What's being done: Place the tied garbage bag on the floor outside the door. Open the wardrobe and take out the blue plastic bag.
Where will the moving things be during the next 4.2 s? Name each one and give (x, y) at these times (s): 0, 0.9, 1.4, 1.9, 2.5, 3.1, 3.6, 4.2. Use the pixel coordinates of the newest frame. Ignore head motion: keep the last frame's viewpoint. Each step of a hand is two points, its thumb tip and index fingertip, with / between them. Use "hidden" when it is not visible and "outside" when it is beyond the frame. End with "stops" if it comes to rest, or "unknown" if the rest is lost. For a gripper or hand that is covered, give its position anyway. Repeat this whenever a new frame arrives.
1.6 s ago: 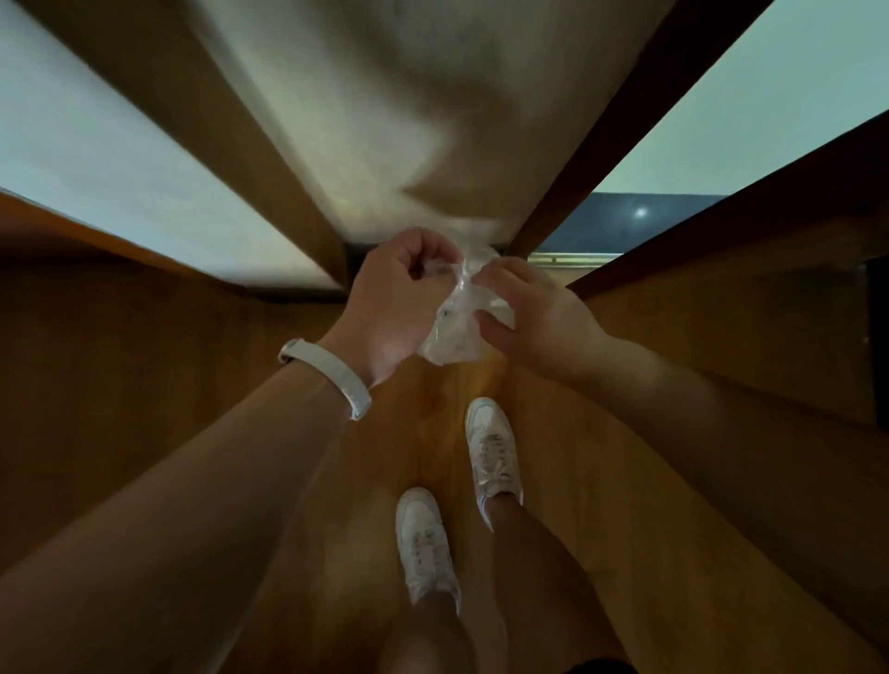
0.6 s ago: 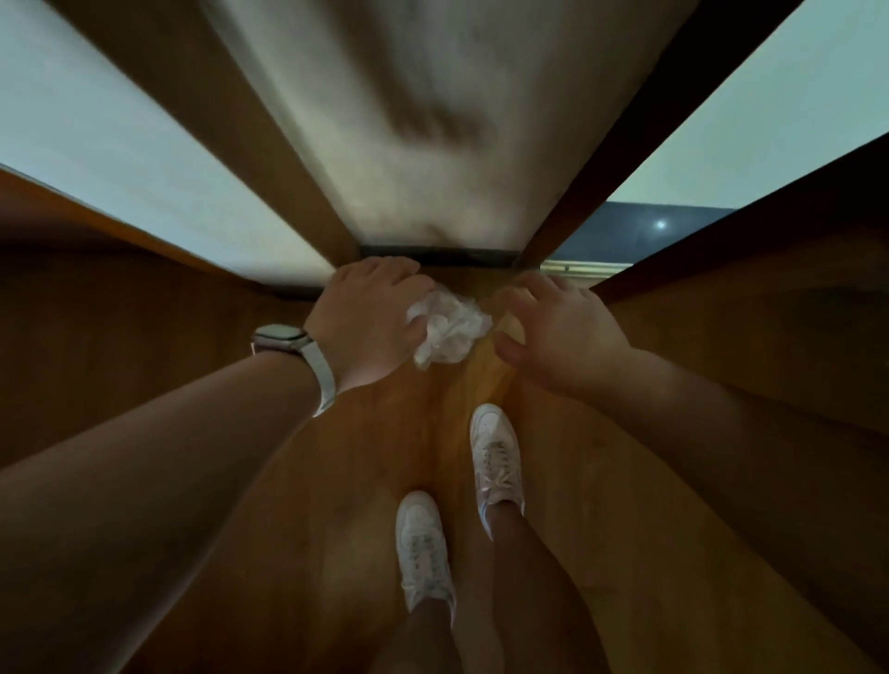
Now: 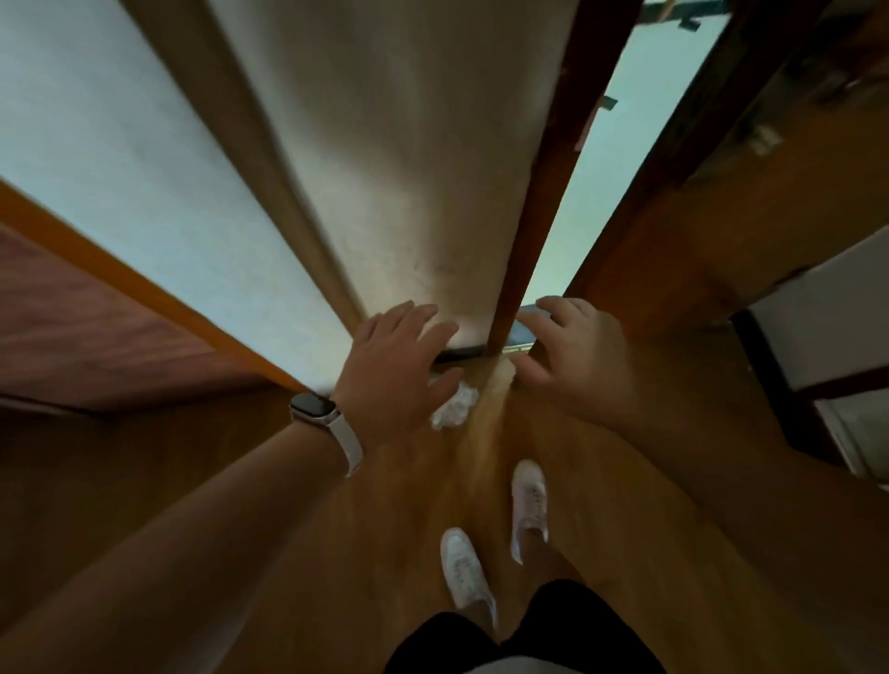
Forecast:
left hand: (459, 368)/(452, 327) outside unknown
right hand: (514, 350)/(522, 327) outside unknown

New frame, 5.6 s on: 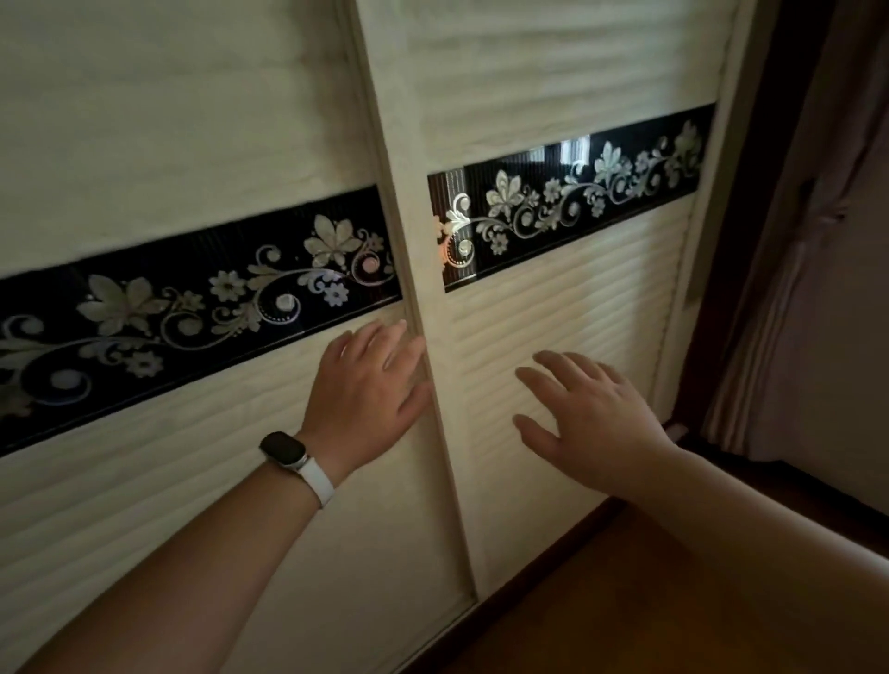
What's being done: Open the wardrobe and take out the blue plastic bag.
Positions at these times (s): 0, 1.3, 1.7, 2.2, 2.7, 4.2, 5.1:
cream sliding wardrobe door with floral band: (195, 375) (237, 199) (254, 206) (257, 217) (285, 195) (320, 340) (320, 340)
left hand: (419, 379)/(410, 341) (385, 197)/(368, 155) (382, 200)/(365, 154) (379, 201)/(363, 155) (481, 171)/(481, 133) (572, 142)/(566, 90) (532, 192)/(521, 158)
right hand: (514, 417)/(519, 366) (387, 204)/(381, 159) (394, 201)/(385, 160) (434, 191)/(429, 151) (476, 202)/(504, 151) (554, 198)/(582, 157) (542, 227)/(540, 210)

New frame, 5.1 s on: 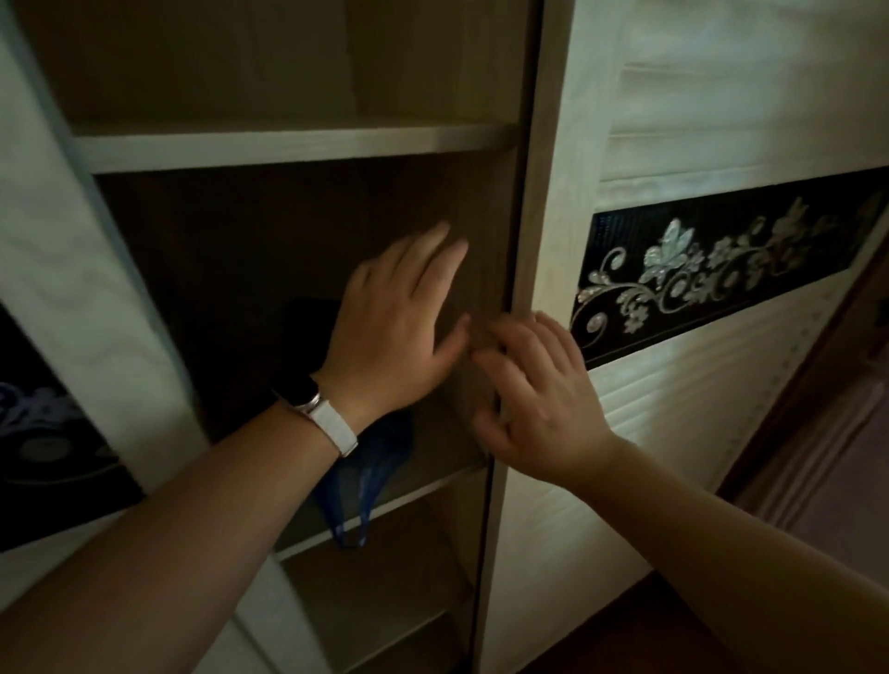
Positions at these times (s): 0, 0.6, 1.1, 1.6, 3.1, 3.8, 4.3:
blue plastic bag: (358, 452) (358, 452) (365, 423) (451, 446) hidden hidden hidden
left hand: (469, 313)/(457, 241) (372, 542)/(352, 505) (384, 552)/(388, 543) (390, 531)/(377, 505) outside outside outside
right hand: (477, 385)/(478, 349) (407, 505)/(394, 462) (378, 544)/(373, 495) (446, 545)/(434, 523) outside outside outside

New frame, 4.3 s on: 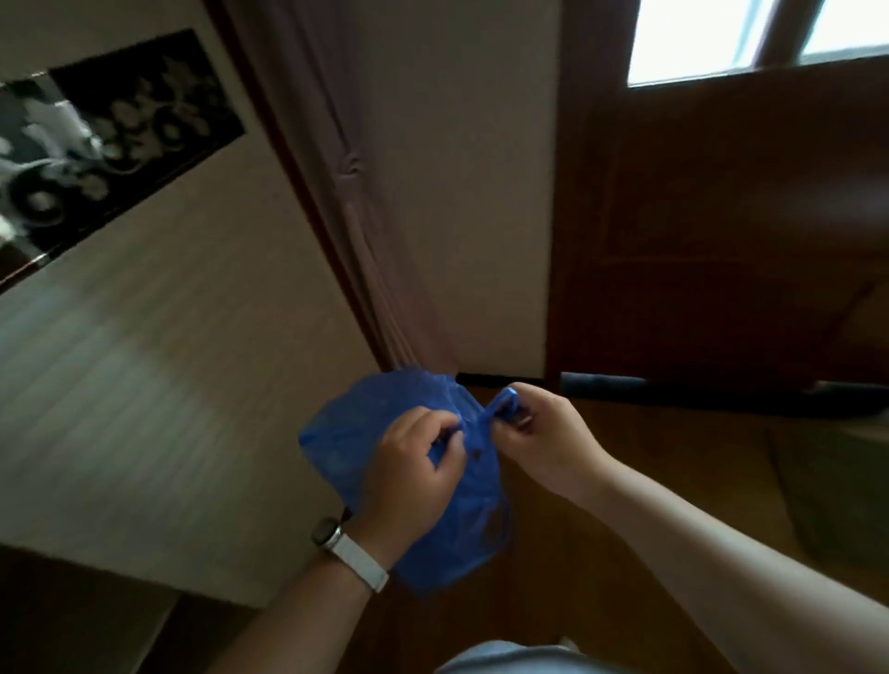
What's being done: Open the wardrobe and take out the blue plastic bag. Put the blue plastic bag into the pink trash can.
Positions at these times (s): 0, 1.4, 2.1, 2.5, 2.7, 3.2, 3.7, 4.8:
blue plastic bag: (417, 466) outside outside outside outside outside outside hidden
left hand: (458, 432)/(460, 431) outside outside outside outside outside outside outside
right hand: (490, 426)/(493, 425) outside outside outside outside outside outside unknown

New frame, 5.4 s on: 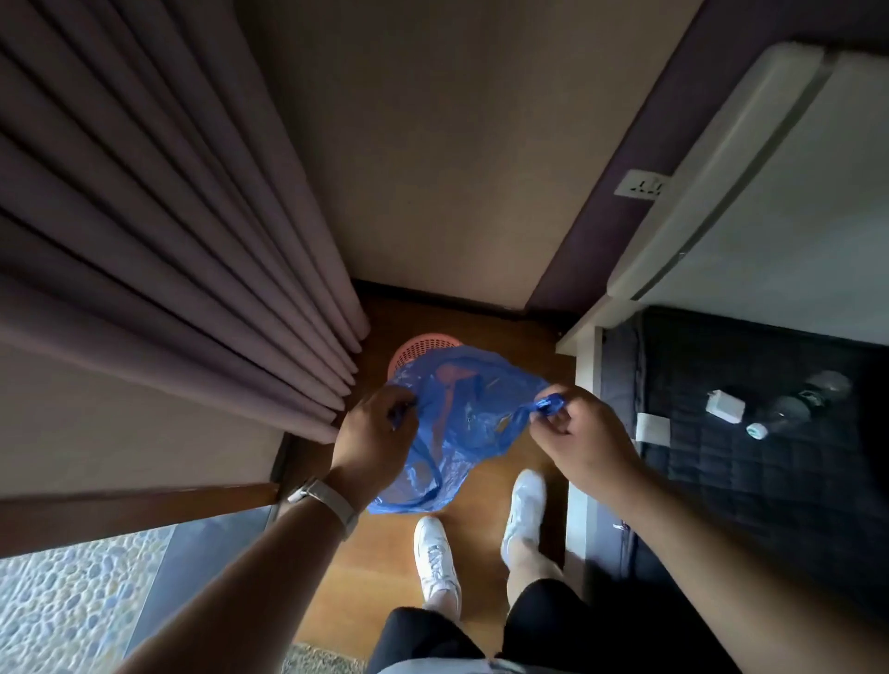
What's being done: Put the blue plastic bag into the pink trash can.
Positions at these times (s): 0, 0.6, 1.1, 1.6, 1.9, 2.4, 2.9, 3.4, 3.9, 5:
blue plastic bag: (451, 417) (445, 372) (436, 377) (450, 378) (447, 382) (446, 401) (455, 392) (443, 387) (442, 397) (437, 390)
left hand: (410, 412)/(414, 406) (418, 372)/(420, 368) (398, 372)/(400, 370) (429, 388)/(426, 379) (444, 399)/(432, 381) (449, 417)/(440, 392) (450, 399)/(449, 392) (415, 415)/(402, 389) (422, 403)/(423, 386) (419, 382)/(419, 363)
right hand: (533, 418)/(533, 417) (478, 363)/(489, 368) (457, 359)/(458, 359) (482, 369)/(476, 367) (489, 366)/(483, 369) (450, 391)/(438, 396) (459, 416)/(457, 394) (467, 398)/(472, 390) (463, 398)/(463, 394) (455, 394)/(440, 371)

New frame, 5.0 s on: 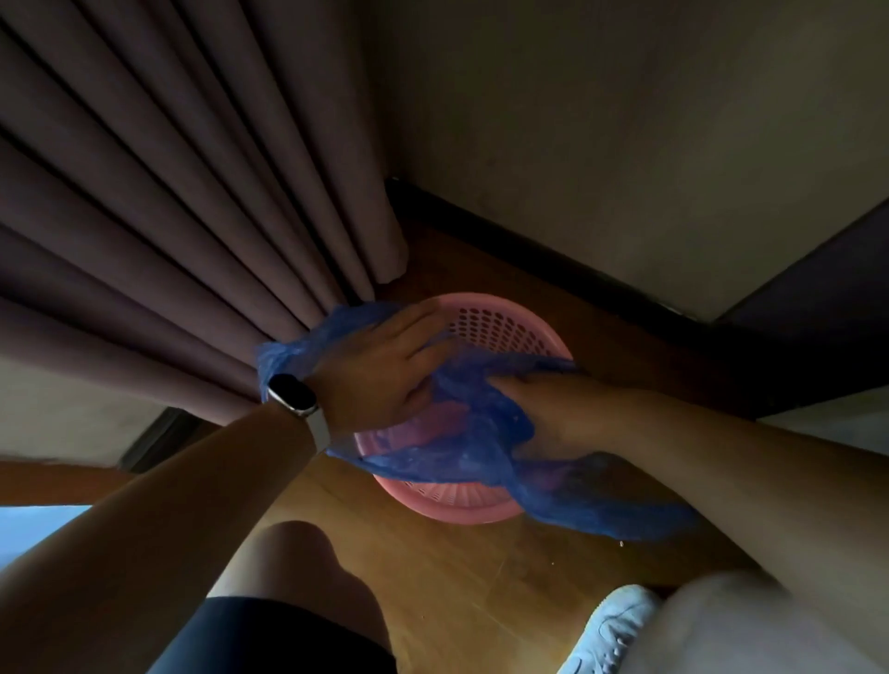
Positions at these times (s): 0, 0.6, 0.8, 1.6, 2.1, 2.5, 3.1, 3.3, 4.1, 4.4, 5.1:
blue plastic bag: (465, 417) (475, 387) (476, 384) (483, 387) (468, 421) (460, 384) (433, 370) (431, 366) (442, 367) (446, 376) (445, 382)
pink mesh trash can: (465, 407) (465, 407) (465, 407) (465, 407) (474, 430) (466, 400) (439, 379) (437, 377) (453, 377) (455, 386) (446, 387)
left hand: (426, 380)/(445, 336) (415, 376)/(439, 326) (424, 369)/(437, 319) (421, 399)/(421, 351) (414, 521)/(403, 470) (387, 450)/(373, 446) (356, 450)/(391, 410) (419, 464)/(428, 426) (417, 463)/(422, 449) (412, 470)/(424, 462) (358, 402)/(340, 357)
right hand: (507, 443)/(490, 376) (530, 384)/(534, 312) (526, 388)/(538, 305) (558, 394)/(563, 360) (514, 519)/(503, 464) (543, 457)/(534, 451) (540, 407)/(538, 402) (483, 437)/(477, 401) (510, 447)/(500, 441) (509, 455)/(502, 452) (518, 371)/(529, 346)

